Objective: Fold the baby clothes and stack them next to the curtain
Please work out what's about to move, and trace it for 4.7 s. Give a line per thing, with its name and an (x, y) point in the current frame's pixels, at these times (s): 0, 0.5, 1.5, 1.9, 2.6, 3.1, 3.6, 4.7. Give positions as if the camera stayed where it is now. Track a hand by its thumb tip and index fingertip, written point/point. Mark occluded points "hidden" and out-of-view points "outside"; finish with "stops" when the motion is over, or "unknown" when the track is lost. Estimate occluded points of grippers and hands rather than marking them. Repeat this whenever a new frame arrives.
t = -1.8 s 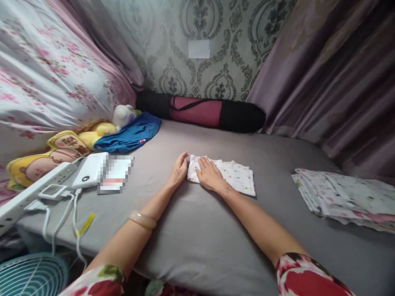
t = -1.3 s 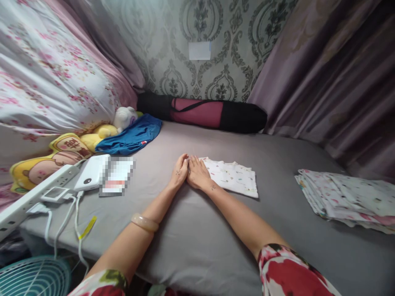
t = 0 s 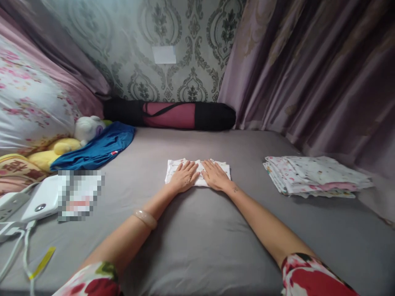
white patterned baby shirt: (198, 173) (198, 173) (199, 173) (202, 161) (200, 178) stops
left hand: (198, 173)/(199, 166) (192, 169)/(191, 162) (180, 165)/(179, 162) (179, 152)/(181, 149) (165, 189)/(178, 187) (195, 176)/(197, 166) (191, 175)/(192, 166) (172, 173)/(173, 165)
right hand: (202, 172)/(202, 162) (210, 170)/(211, 161) (221, 168)/(219, 165) (227, 158)/(224, 155) (237, 191)/(222, 191) (197, 176)/(197, 165) (201, 175)/(202, 164) (203, 174)/(203, 162)

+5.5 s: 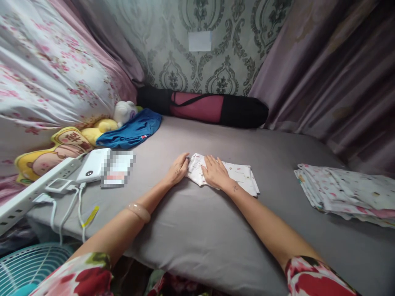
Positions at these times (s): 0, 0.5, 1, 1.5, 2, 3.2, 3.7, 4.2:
white patterned baby shirt: (223, 174) (223, 174) (223, 174) (223, 174) (223, 174) (241, 171) (352, 174) outside
left hand: (187, 159)/(191, 154) (186, 158)/(189, 154) (197, 169)/(199, 160) (198, 173)/(200, 164) (198, 173)/(199, 163) (229, 148)/(225, 136) (316, 151)/(315, 147) (377, 175)/(370, 165)
right hand: (203, 167)/(205, 157) (189, 163)/(195, 154) (209, 169)/(213, 157) (222, 169)/(224, 160) (245, 169)/(243, 162) (270, 181)/(268, 180) outside outside

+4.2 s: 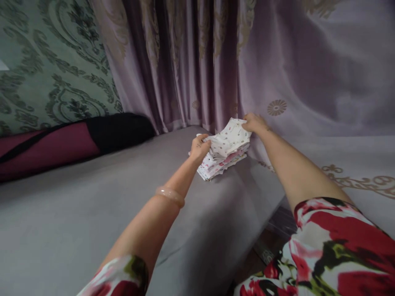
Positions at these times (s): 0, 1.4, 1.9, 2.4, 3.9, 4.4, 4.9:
white patterned baby shirt: (226, 140) (209, 150) stops
blue Pepsi T-shirt: outside outside outside outside hidden outside (83, 202)
left hand: (211, 141)/(208, 135) (147, 194)/(146, 189) (98, 235)/(93, 221) (23, 255)/(40, 244) unknown
right hand: (243, 125)/(242, 124) (223, 135)/(224, 137) unknown

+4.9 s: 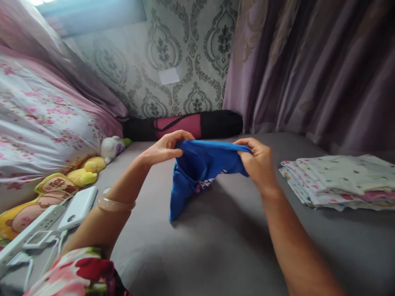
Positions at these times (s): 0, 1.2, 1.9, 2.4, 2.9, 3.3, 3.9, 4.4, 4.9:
blue Pepsi T-shirt: (202, 169) (232, 196) (232, 201) (236, 200) (237, 195) (236, 195) (225, 178) (192, 146) (195, 151)
left hand: (188, 152)/(195, 140) (225, 154)/(225, 155) (228, 155)/(229, 161) (211, 176)/(213, 173) (210, 163)/(211, 162) (215, 164)/(215, 162) (197, 144)/(197, 145) (154, 106)/(160, 101) (163, 112)/(165, 117)
right hand: (237, 152)/(233, 148) (259, 165)/(260, 168) (234, 162)/(236, 164) (250, 155)/(252, 158) (257, 155)/(260, 158) (255, 155)/(258, 158) (243, 153)/(245, 155) (228, 106)/(228, 102) (225, 108)/(225, 112)

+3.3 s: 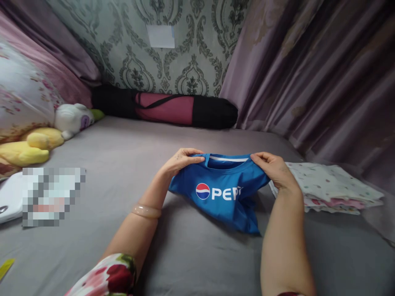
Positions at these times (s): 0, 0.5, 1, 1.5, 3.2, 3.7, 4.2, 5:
blue Pepsi T-shirt: (221, 192) (213, 177) (174, 137) (181, 142) (181, 145) (197, 128) (210, 130) (169, 207)
left hand: (205, 159)/(205, 155) (189, 135)/(188, 134) (133, 67)/(145, 63) (149, 82)/(150, 89) (135, 49)/(125, 61) (149, 39)/(152, 57) (163, 34)/(160, 51) unknown
right hand: (250, 155)/(250, 158) (240, 152)/(240, 153) (237, 92)/(236, 87) (231, 94)/(228, 99) (255, 85)/(258, 91) (256, 69)/(256, 84) (261, 40)/(256, 59) unknown

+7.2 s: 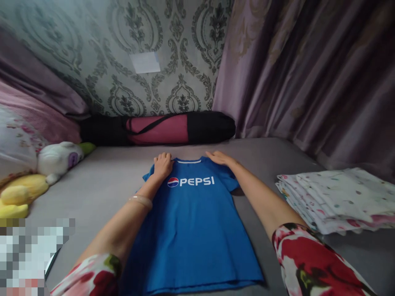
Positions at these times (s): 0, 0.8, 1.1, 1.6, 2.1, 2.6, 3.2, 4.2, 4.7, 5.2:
left hand: (175, 159)/(173, 158) (215, 173)/(211, 163) stops
right hand: (206, 153)/(211, 161) (228, 160)/(227, 161) (234, 162)/(231, 159) (233, 165)/(233, 169) (234, 166)/(236, 166) (223, 167)/(223, 160) (225, 172)/(232, 165) (163, 170)/(167, 162) (156, 174)/(165, 163) (157, 173)/(165, 163)

